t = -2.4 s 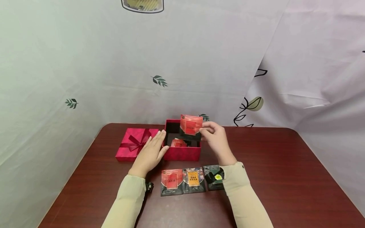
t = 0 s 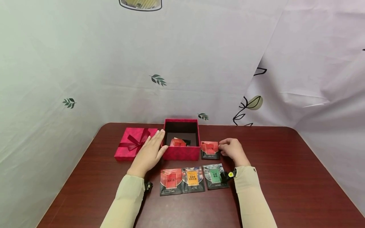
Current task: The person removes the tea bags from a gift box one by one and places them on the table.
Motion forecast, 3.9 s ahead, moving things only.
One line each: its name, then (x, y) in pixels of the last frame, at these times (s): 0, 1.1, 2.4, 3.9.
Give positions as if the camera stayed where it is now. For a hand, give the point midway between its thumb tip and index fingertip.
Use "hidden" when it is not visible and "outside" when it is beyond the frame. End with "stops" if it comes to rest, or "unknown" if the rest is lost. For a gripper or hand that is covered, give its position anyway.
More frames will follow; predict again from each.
right hand: (218, 146) (195, 134) (175, 135) (176, 142)

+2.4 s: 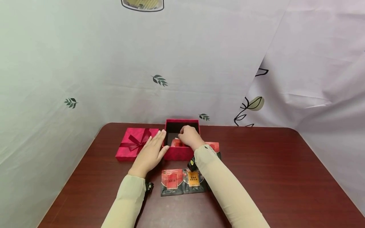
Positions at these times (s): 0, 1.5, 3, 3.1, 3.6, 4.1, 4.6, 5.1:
red and black tea bag: (178, 143) (177, 143) (175, 134) (175, 133) (180, 132) (193, 134) (202, 134) (212, 137)
right hand: (176, 135) (177, 142) (176, 130) (176, 129) (185, 129) (200, 133) (210, 133) (220, 133)

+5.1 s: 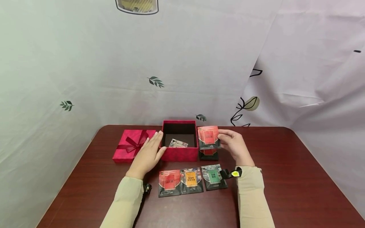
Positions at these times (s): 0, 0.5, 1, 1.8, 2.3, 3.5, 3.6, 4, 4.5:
red and black tea bag: (209, 137) (219, 142) (225, 147) (229, 150) stops
right hand: (216, 134) (227, 138) (233, 143) (237, 148) (238, 147) (197, 135) (192, 137) (178, 138) (172, 137)

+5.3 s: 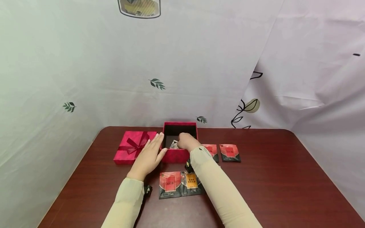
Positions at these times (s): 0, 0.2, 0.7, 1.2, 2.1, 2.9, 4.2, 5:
beige patterned tea bag: (176, 146) (175, 145) (174, 143) (172, 142) (176, 133) (212, 136) (238, 168) (239, 176)
right hand: (175, 145) (176, 145) (175, 141) (173, 137) (180, 128) (221, 132) (244, 160) (236, 166)

